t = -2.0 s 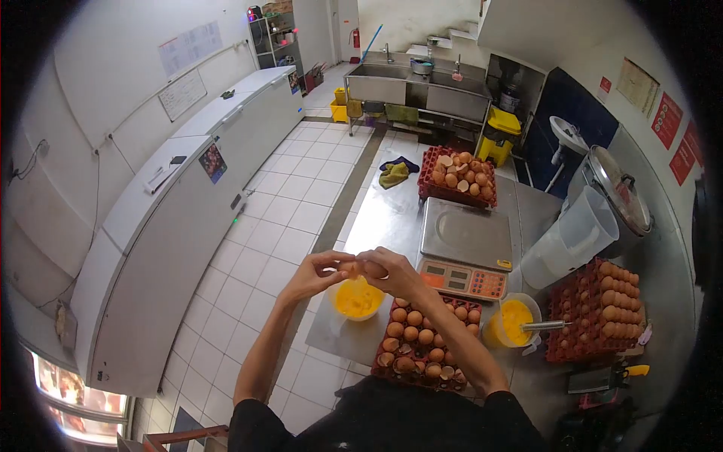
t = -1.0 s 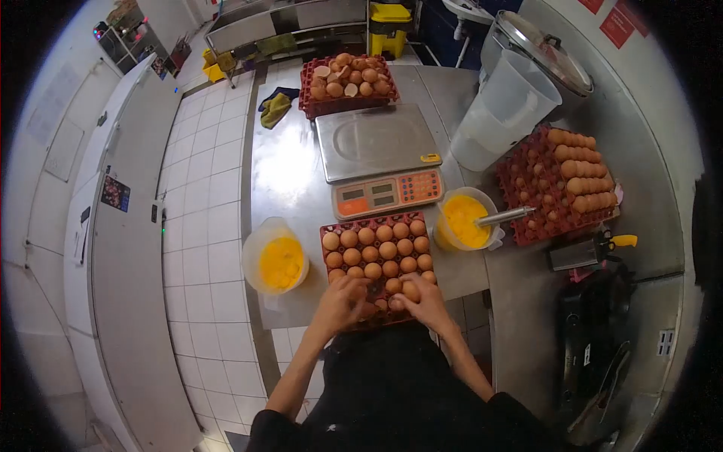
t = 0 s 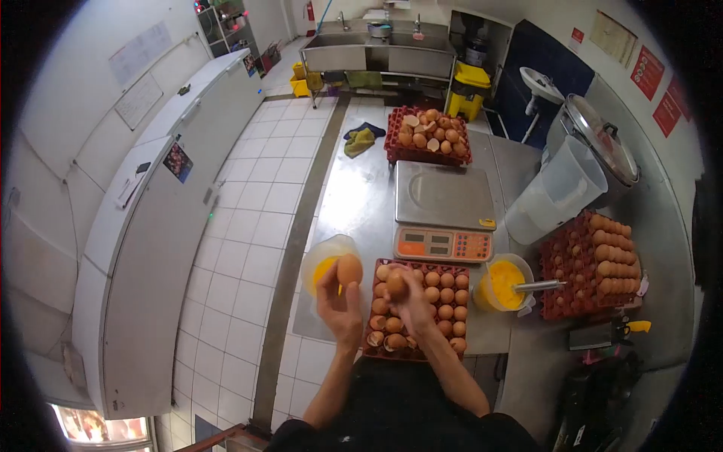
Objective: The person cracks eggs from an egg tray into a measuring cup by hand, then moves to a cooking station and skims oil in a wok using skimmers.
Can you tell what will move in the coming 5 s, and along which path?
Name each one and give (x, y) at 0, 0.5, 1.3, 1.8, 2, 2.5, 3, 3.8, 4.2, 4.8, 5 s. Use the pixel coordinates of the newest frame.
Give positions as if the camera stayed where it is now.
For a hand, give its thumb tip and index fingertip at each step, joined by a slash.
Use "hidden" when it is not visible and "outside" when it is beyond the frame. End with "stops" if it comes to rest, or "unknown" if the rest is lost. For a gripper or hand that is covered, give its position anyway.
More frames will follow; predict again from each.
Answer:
brown egg: (396, 285) (352, 266) (346, 254) (339, 253) (346, 262) (358, 279) (452, 337) (476, 319) (382, 278) (344, 265) (344, 260)
brown egg: (349, 269) (325, 263) (320, 259) (311, 246) (315, 245) (341, 275) (413, 321) hidden hidden hidden hidden
brown egg: hidden hidden hidden hidden hidden hidden hidden (444, 308) (365, 264) (324, 260) (320, 260)
left hand: (359, 283)/(342, 263) (326, 274)/(314, 257) (314, 261)/(316, 250) (307, 258)/(311, 241) (307, 260)/(310, 245) (343, 275)/(343, 265) (424, 322)/(426, 309) (448, 317)/(441, 305) (373, 276)/(355, 269) (332, 268)/(316, 260) (317, 265)/(309, 254)
right hand: (407, 272)/(390, 270) (356, 253)/(345, 251) (334, 267)/(324, 249) (331, 252)/(317, 241) (329, 252)/(318, 243) (353, 282)/(346, 263) (442, 338)/(448, 321) (484, 307)/(474, 306) (389, 263)/(376, 255) (347, 251)/(339, 248) (337, 256)/(335, 250)

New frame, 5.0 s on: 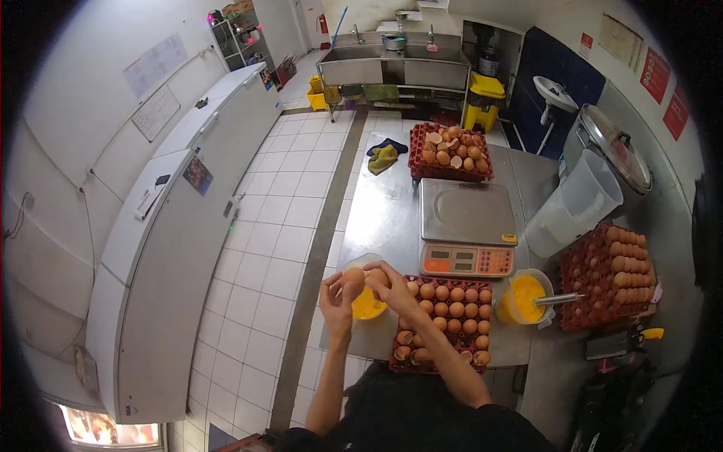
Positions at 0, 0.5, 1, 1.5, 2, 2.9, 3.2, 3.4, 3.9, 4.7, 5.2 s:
brown egg: (376, 279) (379, 281) (382, 278) (384, 268) (383, 259) (441, 310) (478, 346) (510, 344) (498, 352) (373, 286) (381, 284)
brown egg: (352, 279) (360, 282) (359, 273) (357, 263) (350, 254) (415, 305) (441, 334) hidden hidden hidden hidden
brown egg: (481, 341) (481, 341) (481, 341) (481, 341) (481, 341) (481, 341) (482, 341) (483, 340) (485, 339) (341, 283) (360, 283)
left hand: (351, 284)/(342, 273) (364, 292)/(357, 275) (354, 282)/(356, 263) (350, 274)/(354, 252) (344, 264)/(351, 242) (415, 317)/(411, 296) (450, 331)/(452, 312) (487, 349)/(496, 337) (485, 348)/(492, 339) (360, 285)/(338, 273) (356, 284)/(350, 271)
right hand: (370, 275)/(366, 269) (367, 289)/(365, 274) (371, 282)/(365, 264) (372, 276)/(363, 255) (370, 264)/(358, 244) (427, 316)/(427, 294) (468, 350)/(469, 329) (501, 343)/(506, 332) (495, 344)/(493, 346) (378, 274)/(366, 269) (370, 287)/(368, 268)

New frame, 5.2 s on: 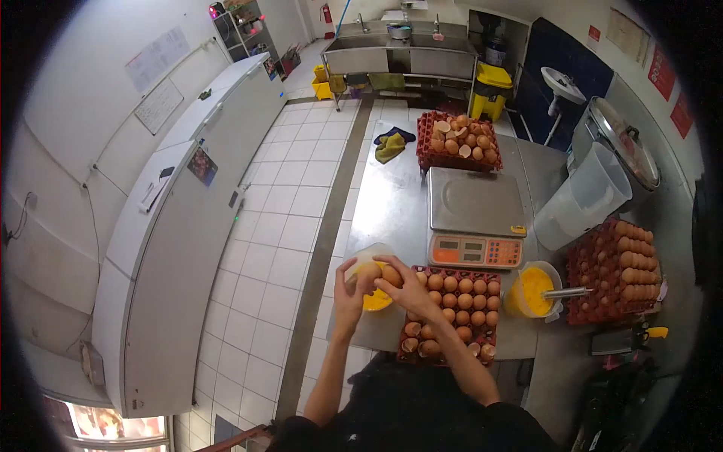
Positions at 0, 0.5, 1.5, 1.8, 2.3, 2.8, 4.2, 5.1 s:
brown egg: (390, 275) (393, 276) (463, 337) (491, 341) (514, 348) (486, 305) (384, 261) (492, 345)
brown egg: (368, 273) (367, 277) (449, 328) (469, 323) hidden hidden hidden hidden
brown egg: (491, 319) (491, 319) (491, 319) (491, 319) (496, 315) (468, 283) (360, 257) (477, 332)
left hand: (365, 275)/(358, 261) (373, 285)/(369, 268) (443, 339)/(446, 322) (458, 333)/(463, 313) (489, 321)/(498, 315) (470, 292)/(461, 271) (359, 266)/(359, 249) (479, 339)/(489, 325)
right hand: (379, 278)/(376, 258) (380, 283)/(376, 267) (449, 340)/(452, 326) (479, 339)/(482, 336) (525, 337)/(519, 337) (492, 300)/(488, 291) (370, 267)/(367, 248) (480, 345)/(490, 327)

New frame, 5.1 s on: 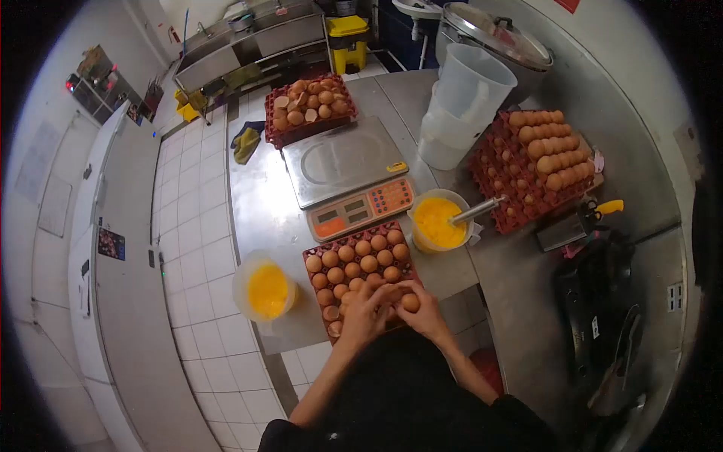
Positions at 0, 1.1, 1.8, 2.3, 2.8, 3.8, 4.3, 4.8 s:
brown egg: (410, 302) (330, 260) (268, 274) (247, 281) (243, 281) (352, 300) stops
brown egg: (391, 273) (280, 272) (226, 291) (227, 300) (224, 299) (322, 317) (310, 320) (236, 305)
brown egg: (374, 279) hidden hidden hidden hidden (380, 292) (373, 274) (269, 283)
left hand: (390, 303)/(392, 286) (299, 277)/(268, 274) (240, 294)/(223, 287) (238, 299)/(232, 282) (234, 295)/(225, 281) (338, 321)/(325, 298) (311, 321)/(308, 304) (256, 299)/(233, 286)
right hand: (395, 307)/(398, 285) (335, 255)/(318, 248) (263, 269)/(254, 265) (238, 295)/(236, 278) (249, 292)/(232, 274) (373, 292)/(376, 272) (369, 282)/(374, 261) (268, 285)/(259, 280)

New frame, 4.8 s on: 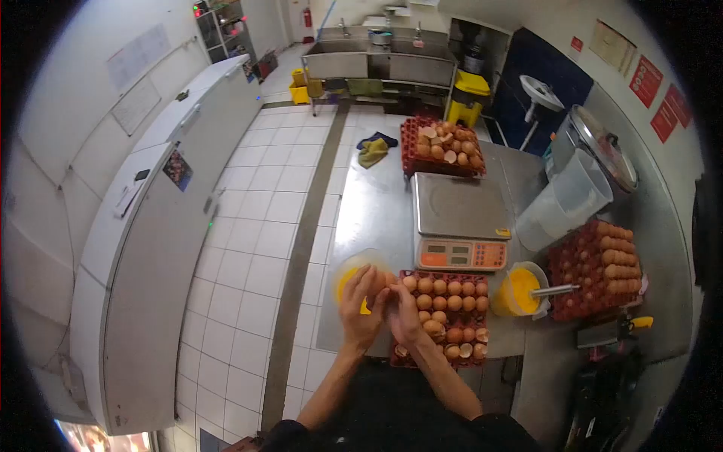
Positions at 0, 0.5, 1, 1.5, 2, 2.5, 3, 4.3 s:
brown egg: (364, 288) (359, 281) (349, 285) (341, 278) (340, 275) (342, 277) (461, 322) (402, 285)
brown egg: (387, 282) (376, 287) (367, 279) (356, 274) (358, 267) (372, 267) (480, 319) (468, 317)
left hand: (385, 291)/(372, 270) (372, 287)/(361, 267) (363, 289)/(357, 272) (353, 283)/(346, 268) (352, 279)/(347, 261) (356, 283)/(357, 262) (469, 330)/(470, 315) (407, 294)/(395, 273)
right hand: (393, 284)/(381, 276) (384, 276)/(373, 276) (362, 283)/(367, 268) (360, 284)/(357, 262) (365, 280)/(360, 253) (373, 281)/(364, 258) (476, 331)/(484, 311) (426, 282)/(408, 277)

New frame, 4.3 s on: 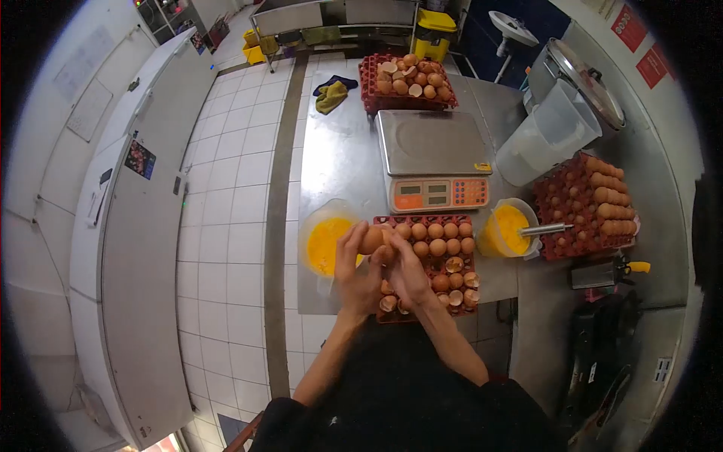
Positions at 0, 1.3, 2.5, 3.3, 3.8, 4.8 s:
brown egg: (371, 238) (301, 244) (330, 253) (372, 301) (382, 274) (300, 243)
brown egg: (383, 254) (325, 232) (362, 234) hidden hidden hidden
brown egg: (407, 267) (407, 267) (407, 267) (403, 266) (417, 253) (339, 223)
left hand: (378, 248)/(360, 226) (317, 244)/(319, 221) (355, 256)/(347, 225) (388, 299)/(379, 284) (390, 282)/(379, 260) (302, 239)/(294, 225)
right hand: (399, 231)/(378, 227) (334, 246)/(324, 219) (371, 247)/(349, 223) (398, 266)/(411, 250) (422, 248)/(417, 235) (351, 210)/(334, 211)

